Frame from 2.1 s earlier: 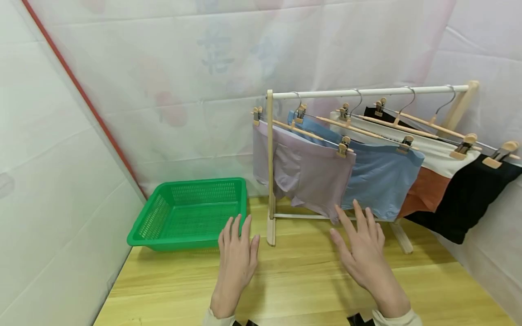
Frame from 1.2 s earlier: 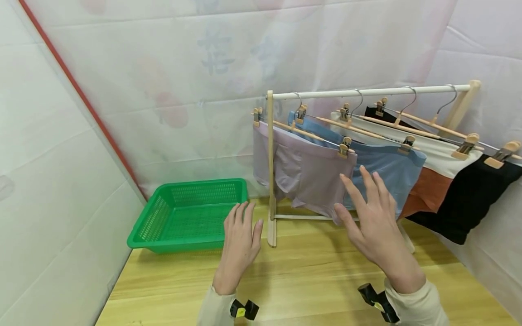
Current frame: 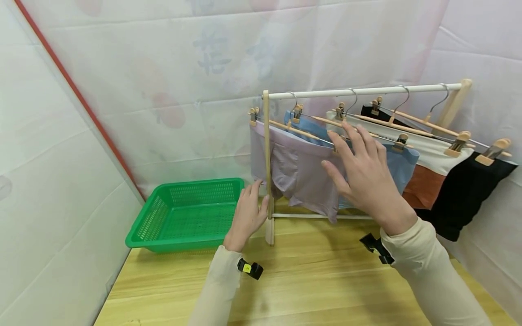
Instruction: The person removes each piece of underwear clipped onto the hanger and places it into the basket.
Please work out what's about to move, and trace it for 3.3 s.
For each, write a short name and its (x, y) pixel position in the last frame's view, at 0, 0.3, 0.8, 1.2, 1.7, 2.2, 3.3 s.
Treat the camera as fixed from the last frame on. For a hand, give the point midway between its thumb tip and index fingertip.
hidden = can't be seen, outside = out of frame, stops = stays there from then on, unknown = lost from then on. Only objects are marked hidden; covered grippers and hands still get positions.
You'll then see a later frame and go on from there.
wooden clip hanger: (294, 130) (294, 130) (294, 130) (294, 130) (294, 130) (293, 130) (312, 117)
left hand: (269, 188) (269, 182) (268, 175) (272, 170) stops
right hand: (332, 149) (325, 144) (312, 139) (307, 136) (306, 133) (310, 135) (327, 125)

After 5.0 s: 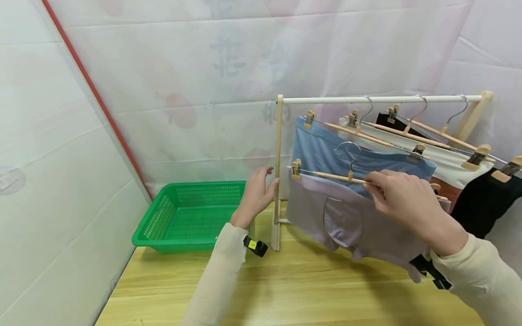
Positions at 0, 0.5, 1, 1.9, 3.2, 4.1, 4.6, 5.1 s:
lavender underwear: (356, 220) (346, 234) (334, 237) (312, 235) (315, 249) stops
wooden clip hanger: (352, 180) (345, 195) (332, 202) (313, 203) (304, 202) (299, 204) (296, 207) (293, 207)
left hand: (280, 173) (283, 182) (282, 193) (266, 203) (268, 194) (297, 206) stops
right hand: (372, 187) (364, 201) (351, 209) (330, 208) (321, 207) (314, 208) (311, 211) (316, 206)

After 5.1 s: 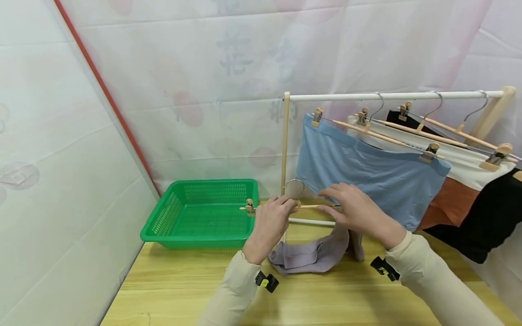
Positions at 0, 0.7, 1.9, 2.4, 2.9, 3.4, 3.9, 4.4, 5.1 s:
wooden clip hanger: (299, 206) (297, 204) (295, 204) (295, 205) (297, 206) (299, 206) (301, 207) (302, 207) (312, 205)
right hand: (323, 206) (349, 201) (350, 202) (343, 190) (322, 195) (312, 209) (310, 213) (311, 213) (323, 211)

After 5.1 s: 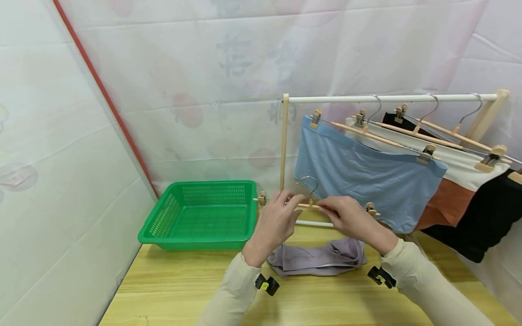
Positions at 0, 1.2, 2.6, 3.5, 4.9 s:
lavender underwear: (320, 258) (327, 257) (322, 252) (289, 229) (227, 204)
wooden clip hanger: (311, 206) (352, 202) (354, 201) (351, 202) (342, 204)
left hand: (307, 207) (325, 246) (312, 252) (283, 218) (211, 195)
right hand: (322, 212) (362, 210) (365, 209) (361, 209) (351, 211)

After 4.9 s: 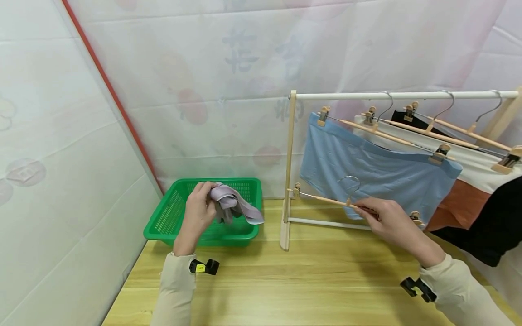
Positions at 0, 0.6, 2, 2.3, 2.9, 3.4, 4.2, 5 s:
lavender underwear: (232, 203) (223, 208) (240, 224) (221, 227) stops
wooden clip hanger: (349, 205) (349, 205) (348, 207) (350, 205) (360, 201) (365, 197) (358, 164) (344, 122)
left hand: (216, 193) (207, 198) (248, 214) (263, 201) (289, 178) (294, 166) stops
right hand: (359, 212) (359, 213) (358, 214) (361, 214) (372, 208) (378, 206) (371, 170) (357, 128)

